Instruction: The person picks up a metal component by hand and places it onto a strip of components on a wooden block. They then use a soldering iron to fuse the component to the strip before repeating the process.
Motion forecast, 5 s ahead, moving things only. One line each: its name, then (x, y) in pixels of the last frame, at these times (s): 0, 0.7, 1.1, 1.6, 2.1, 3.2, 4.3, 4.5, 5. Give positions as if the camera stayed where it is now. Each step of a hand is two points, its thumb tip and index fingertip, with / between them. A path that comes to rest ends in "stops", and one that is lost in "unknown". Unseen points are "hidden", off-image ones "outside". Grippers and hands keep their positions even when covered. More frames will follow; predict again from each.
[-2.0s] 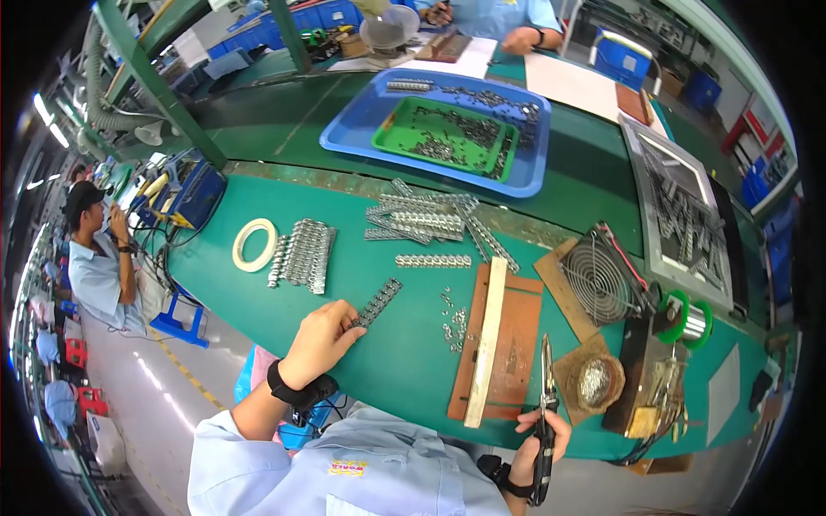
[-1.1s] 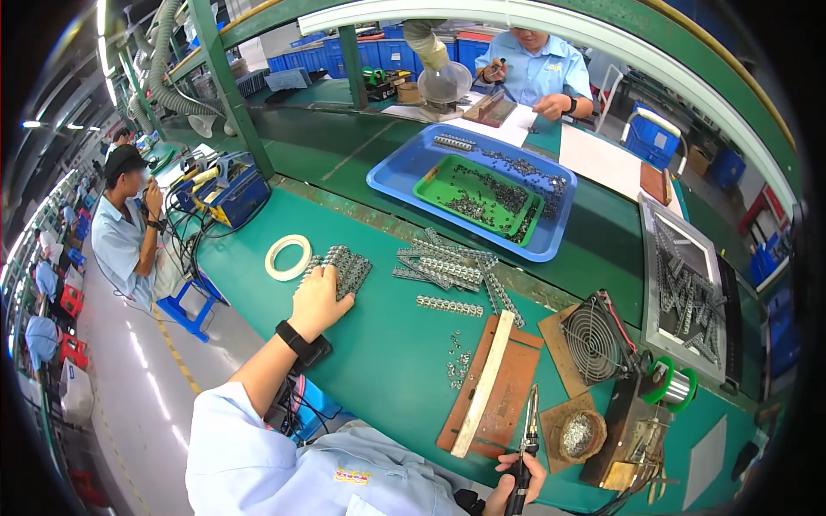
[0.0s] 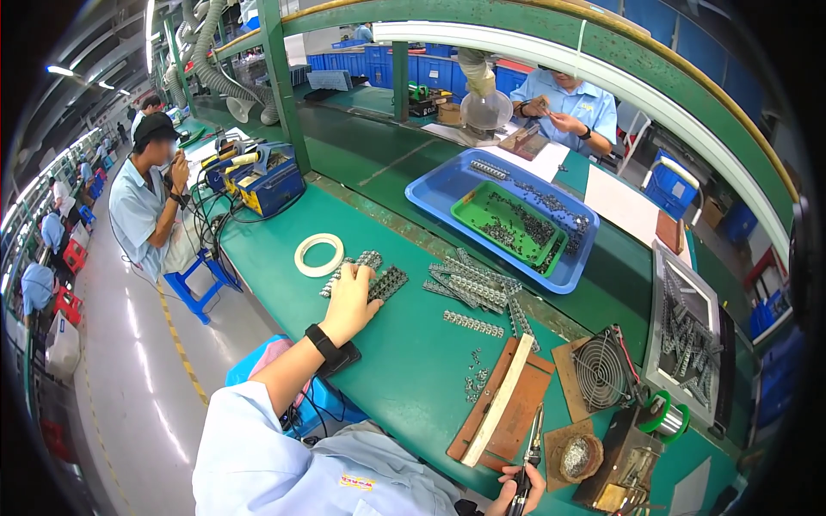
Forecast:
metal component strip: (388, 285) (390, 285) (371, 273) (371, 274) (371, 272) (362, 285) stops
metal component strip: (474, 324) (474, 324) (474, 324) (474, 324) (474, 324) (478, 326) (481, 303) (475, 307) (465, 309)
left hand: (380, 302)/(371, 275) (381, 300)/(373, 285) (360, 287)/(338, 262) (360, 290)/(335, 270) (359, 284)/(343, 269) (454, 322)/(453, 314) (457, 330)/(479, 278) (451, 324)/(466, 286) (471, 293)/(471, 275)

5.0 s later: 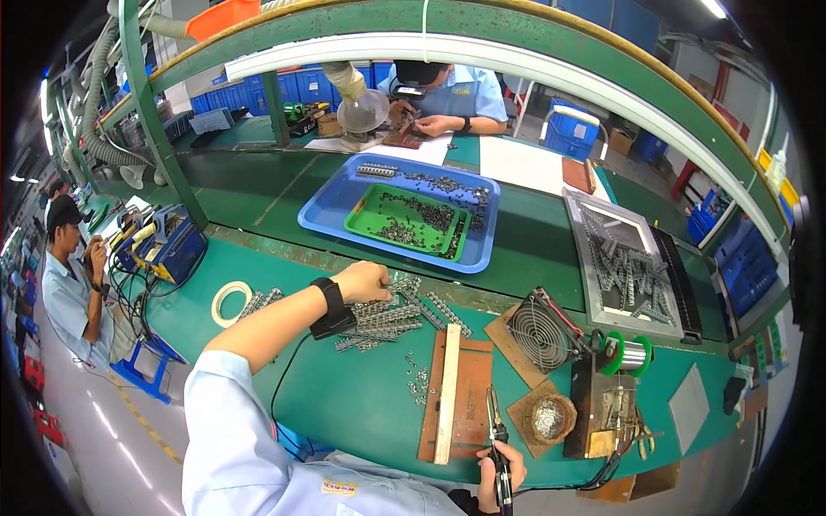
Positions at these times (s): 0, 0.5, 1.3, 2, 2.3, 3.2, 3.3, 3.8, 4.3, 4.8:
metal component strip: (398, 285) (407, 291) (433, 411) (438, 413) (440, 413) (438, 410) (438, 408) (442, 411) stops
left hand: (389, 299)/(384, 281) (399, 302)/(389, 292) (432, 412)/(431, 400) (440, 415)/(432, 405) (443, 412)/(433, 404) (418, 461)/(440, 442) (418, 464)/(440, 444) (432, 427)/(445, 391) (403, 354)/(408, 350) (409, 358)/(409, 353)
right hand: (486, 457)/(497, 440) (482, 459)/(495, 445) (479, 459)/(495, 445) (473, 459)/(491, 444) (472, 458)/(490, 443) (469, 459)/(487, 444) (470, 459)/(488, 445) (471, 459)/(488, 446) (475, 461)/(492, 446) (490, 464)/(501, 450)

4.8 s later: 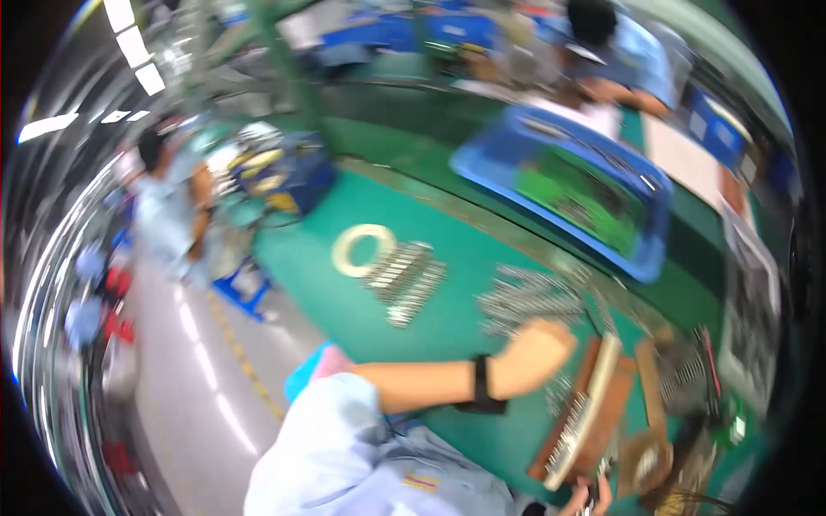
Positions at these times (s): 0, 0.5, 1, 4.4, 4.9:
black soldering iron: (595, 488) hidden hidden (585, 461) (584, 464)
left hand: (554, 355)/(556, 350) (577, 377)/(576, 371) (582, 401)/(582, 396) (570, 398)/(570, 392) (570, 398)/(570, 392)
right hand: (580, 489)/(594, 476) (599, 474)/(615, 457) (592, 492)/(607, 482) (572, 488)/(598, 466) (573, 492)/(596, 472)

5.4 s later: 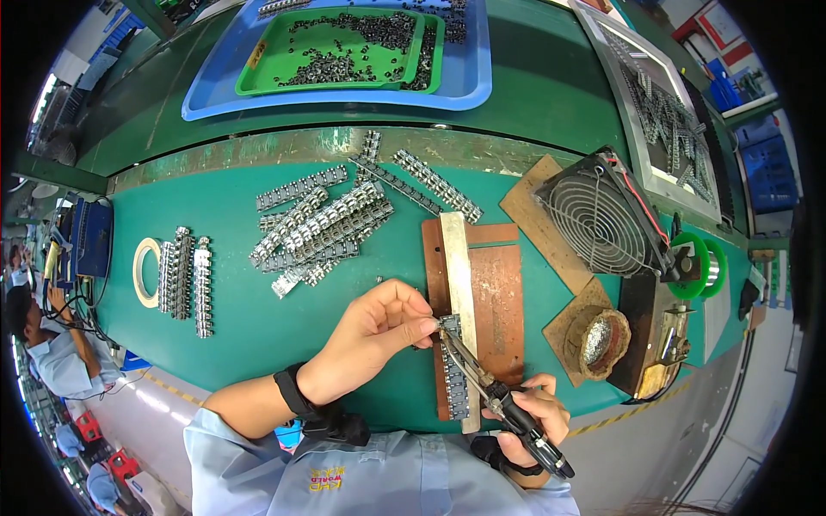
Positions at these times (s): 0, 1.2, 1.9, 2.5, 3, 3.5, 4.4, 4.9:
black soldering iron: (496, 393) (517, 395) stops
small metal component: hidden hidden (427, 349) (429, 333) stops
left hand: (429, 325)/(426, 317) (409, 347)/(414, 336) (417, 358)/(418, 346) (418, 341)/(418, 327) (423, 338)/(416, 325) (422, 338)/(414, 327) (418, 335)/(416, 331) (420, 335)/(420, 335)
right hand: (490, 433)/(514, 399) (498, 435)/(531, 399) stops

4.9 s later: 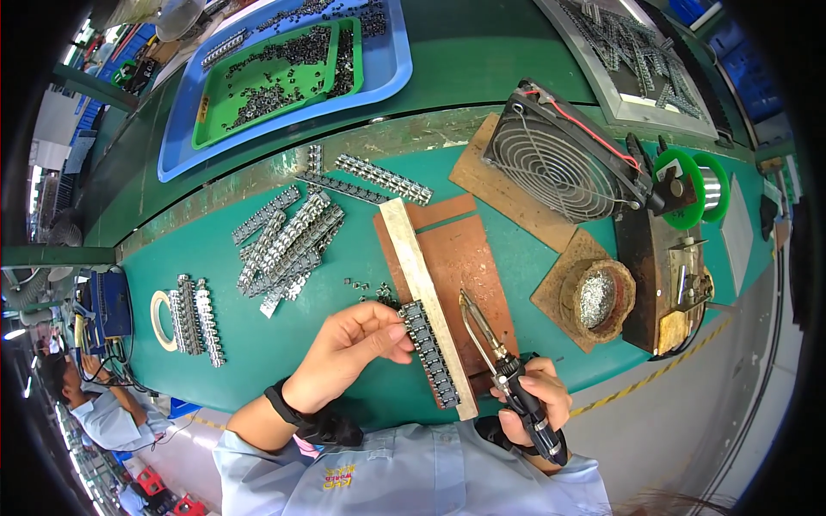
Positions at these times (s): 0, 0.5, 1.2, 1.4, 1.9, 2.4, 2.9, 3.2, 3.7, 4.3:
black soldering iron: (508, 372) (509, 372) (491, 382) (491, 381) (495, 383) (496, 386) (494, 387) (506, 390) (595, 388) (500, 385)
left hand: (396, 327)/(399, 328) (395, 325)/(403, 333) (403, 325)/(409, 333) (405, 327)/(413, 333) (407, 327)/(415, 333) (407, 328)/(415, 334) (407, 328)/(415, 333) (408, 326)/(416, 334) (402, 327)/(413, 333) (389, 337)/(388, 328)
right hand: (494, 414)/(523, 378) (494, 415)/(523, 379) (493, 421)/(511, 379) (495, 419)/(510, 380) (496, 423)/(514, 381) (499, 428)/(518, 386) (496, 432)/(515, 385) (501, 432)/(522, 389) (577, 417)/(609, 388) (498, 428)/(526, 389)

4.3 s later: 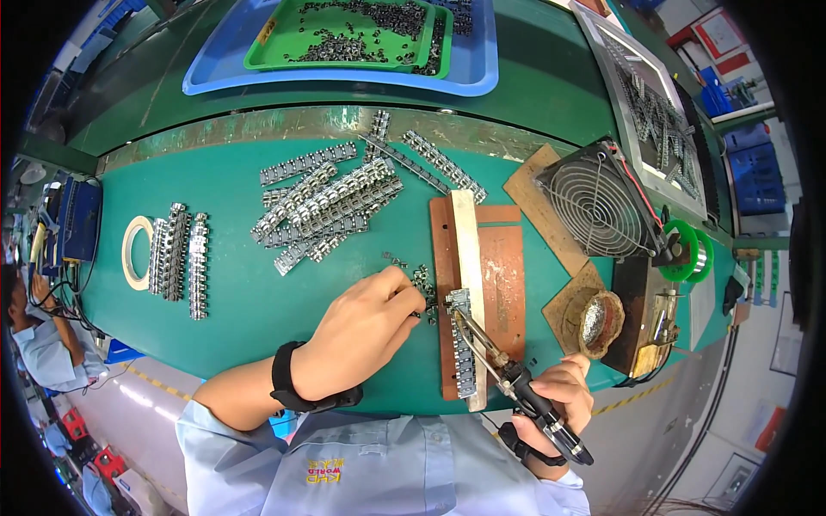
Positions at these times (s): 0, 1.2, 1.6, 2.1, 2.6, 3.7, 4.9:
black soldering iron: (514, 381) (541, 376) (515, 380) (510, 377) (537, 384) (522, 367) (519, 393)
left hand: (411, 321)/(415, 311) (400, 320)/(406, 309) (406, 315)/(411, 306) (410, 317)/(414, 307) (408, 314)/(417, 303) (430, 326)/(427, 322) (435, 324)/(437, 331)
right hand: (507, 421)/(537, 386) (519, 416)/(553, 389) (508, 421)/(531, 382) (505, 418)/(525, 378) (523, 421)/(552, 383) (507, 402)/(535, 374) (508, 430)/(542, 398)

